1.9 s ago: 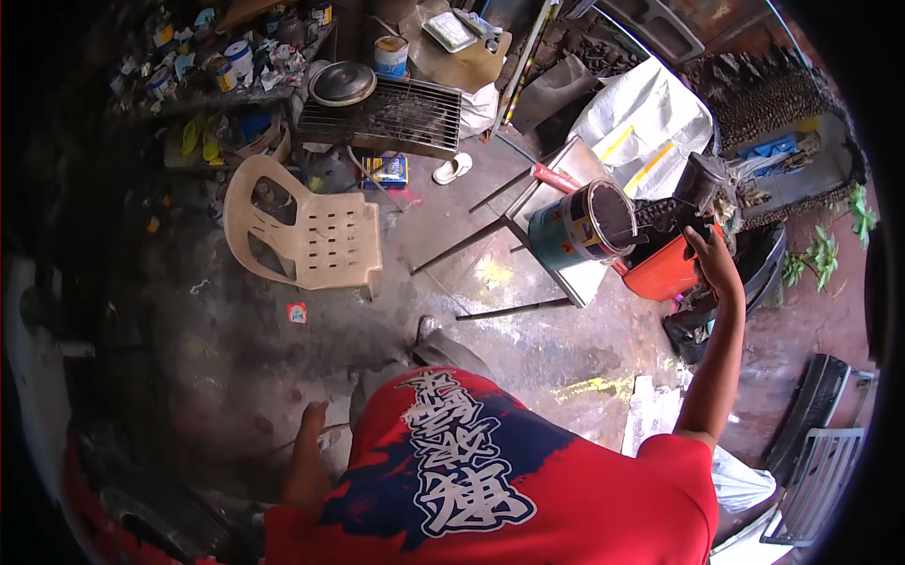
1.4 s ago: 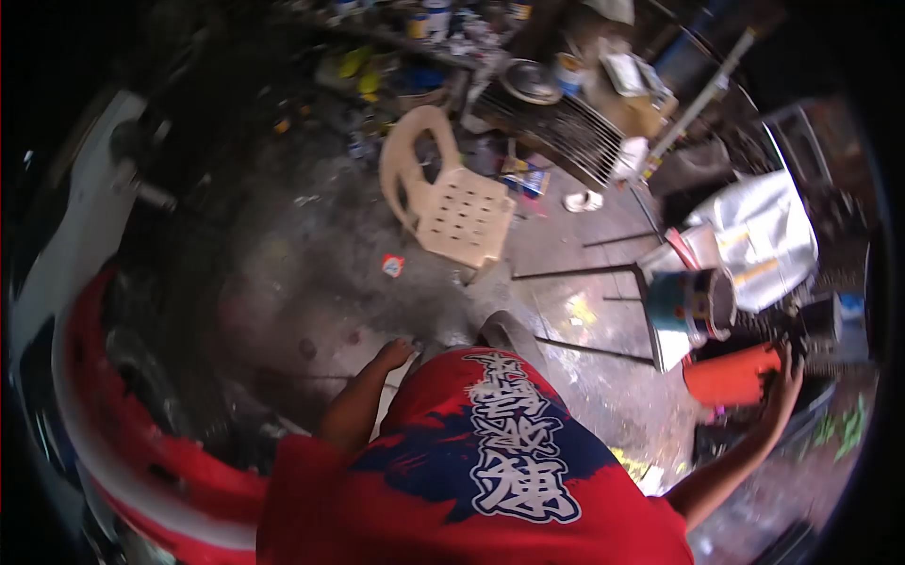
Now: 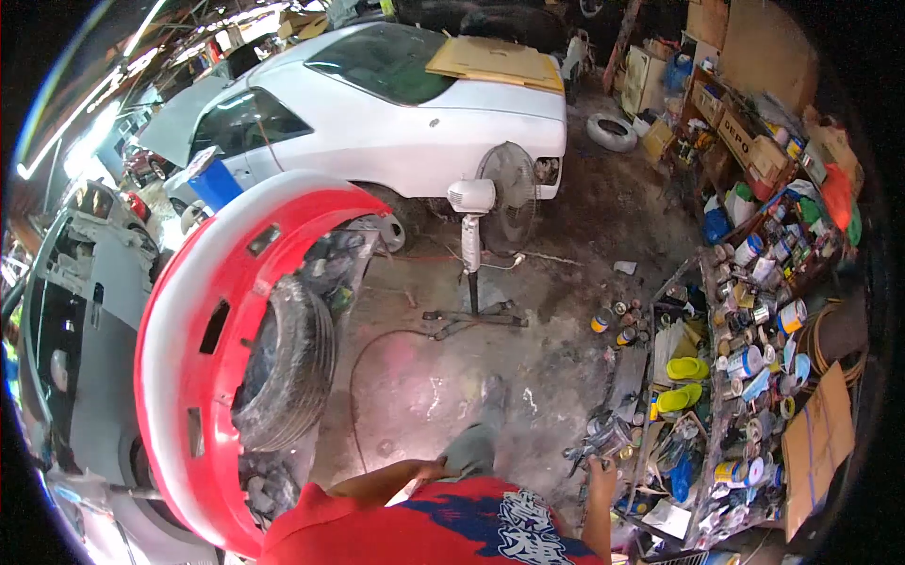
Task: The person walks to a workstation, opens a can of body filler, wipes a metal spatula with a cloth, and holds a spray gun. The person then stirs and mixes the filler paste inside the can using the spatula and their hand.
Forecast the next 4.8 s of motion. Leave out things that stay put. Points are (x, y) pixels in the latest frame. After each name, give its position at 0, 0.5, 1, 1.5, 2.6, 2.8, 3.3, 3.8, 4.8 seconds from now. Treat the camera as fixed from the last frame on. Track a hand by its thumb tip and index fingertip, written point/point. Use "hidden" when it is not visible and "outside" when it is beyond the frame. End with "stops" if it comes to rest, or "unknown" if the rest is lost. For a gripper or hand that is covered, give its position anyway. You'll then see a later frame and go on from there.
metal spray gun: (600, 439) (605, 432) (595, 407) (613, 367) hidden hidden hidden hidden hidden
left hand: (462, 474)/(445, 458) (531, 382)/(512, 379) (527, 401)/(512, 385) (526, 394)/(527, 389) (551, 354)/(546, 352) (562, 393)/(560, 389) outside/(459, 562) outside unknown
right hand: (593, 458)/(595, 458) (595, 442)/(600, 443) (586, 406)/(591, 416) (601, 375)/(603, 378) (463, 494)/(454, 496) (427, 500)/(420, 496) outside outside unknown

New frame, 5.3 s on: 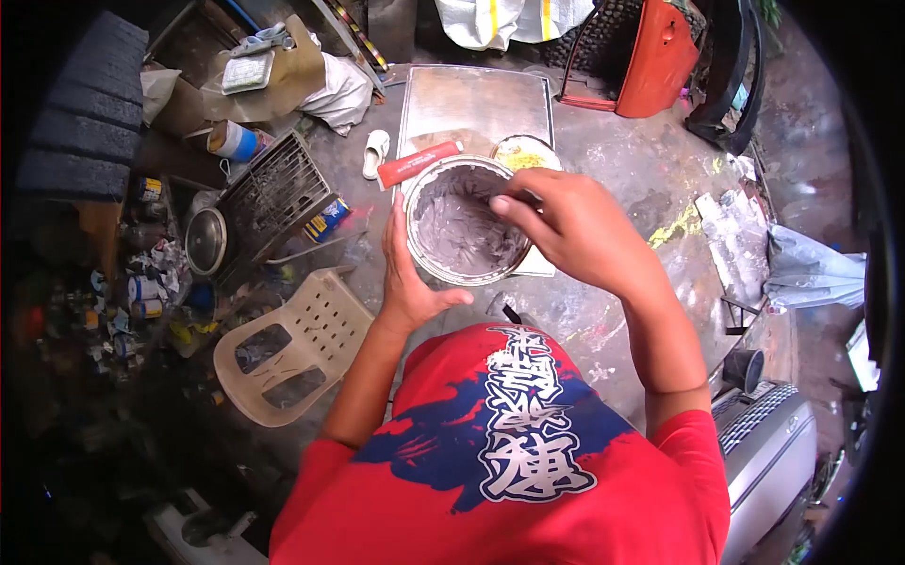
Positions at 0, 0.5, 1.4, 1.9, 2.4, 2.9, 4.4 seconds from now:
metal spatula: (495, 202) (488, 202) (475, 225) (486, 200) (457, 204) (490, 207) (531, 250)
right hand: (504, 205)/(518, 203) (478, 188)/(488, 184) (476, 221)/(488, 227) (488, 191)/(500, 197) (466, 193)/(476, 202) (492, 201)/(496, 202) (550, 261)/(545, 248)

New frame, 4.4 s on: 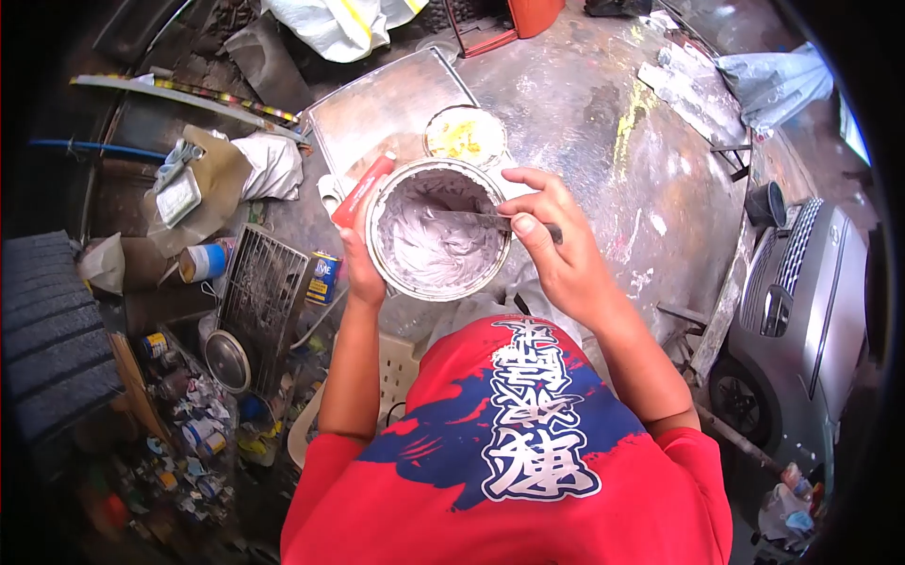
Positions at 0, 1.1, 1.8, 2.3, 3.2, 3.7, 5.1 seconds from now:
open can of body filler: (438, 230) (518, 277) (520, 275) (517, 288) (507, 285) (506, 296) (507, 296)
metal spatula: (498, 220) (559, 270) hidden hidden (533, 292) hidden (548, 301)
left hand: (340, 228)/(397, 172) (466, 269)/(470, 214) (478, 258)/(482, 217) (482, 272)/(485, 231) (457, 271)/(464, 221) (483, 288)/(486, 243) (456, 287)/(467, 230)
right hand: (518, 223)/(508, 212) (566, 286)/(555, 251) (566, 297)/(565, 286) (542, 306)/(538, 293) (564, 303)/(565, 297) (554, 301)/(546, 294) (573, 314)/(560, 302)

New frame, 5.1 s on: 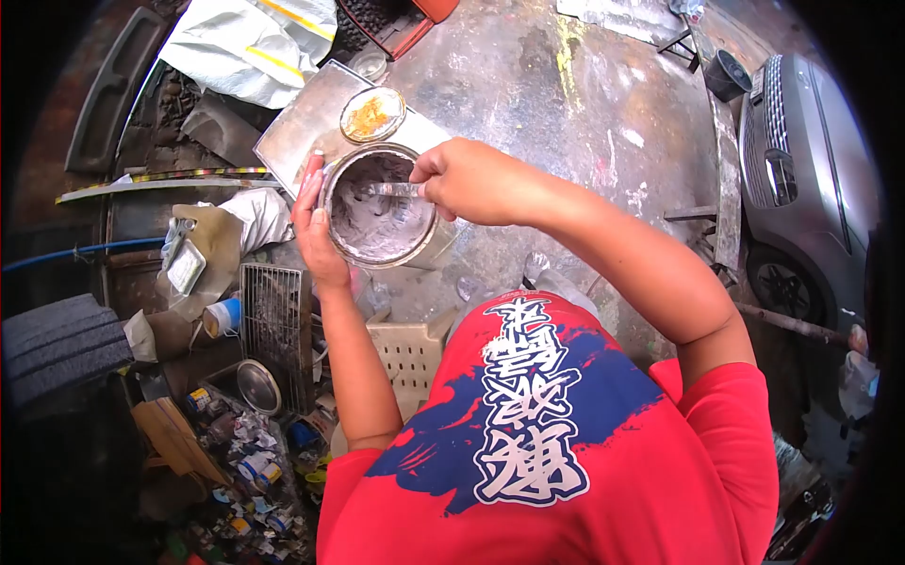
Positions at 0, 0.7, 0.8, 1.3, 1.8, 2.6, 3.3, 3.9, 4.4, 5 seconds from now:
open can of body filler: (379, 206) (364, 202) (365, 201) (356, 195) (372, 204) (389, 195) (372, 197) (361, 204) (359, 205) (351, 195)
metal spatula: (397, 189) (363, 209) (362, 204) (358, 177) (357, 194) (395, 198) (379, 185) (373, 217) (370, 208) (350, 203)
left hand: (321, 210)/(324, 169) (302, 206)/(311, 173) (304, 202)/(313, 169) (289, 200)/(299, 173) (310, 209)/(321, 170) (335, 196)/(341, 158) (320, 190)/(323, 158) (307, 203)/(310, 172) (303, 202)/(308, 172) (292, 200)/(300, 172)
right hand: (423, 190)/(419, 189) (398, 222)/(396, 221) (402, 224)/(399, 224) (402, 182)/(400, 180) (390, 204)/(380, 203) (448, 206)/(450, 201) (419, 172)/(426, 169) (400, 200)/(411, 198) (409, 186)/(398, 172) (377, 202)/(368, 185)

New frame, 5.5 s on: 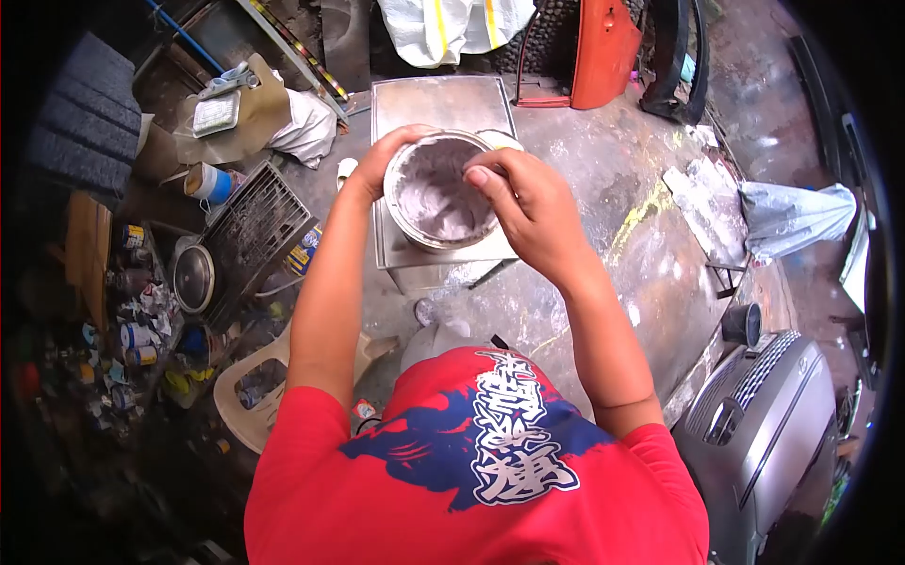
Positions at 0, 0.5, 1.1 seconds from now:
metal spatula: (464, 181) (424, 164) (473, 160)
left hand: (419, 134)/(443, 135) (388, 114)/(423, 121) (528, 227)/(429, 246)
right hand: (470, 179)/(475, 174) (435, 138)/(447, 140) (465, 149)/(456, 146)

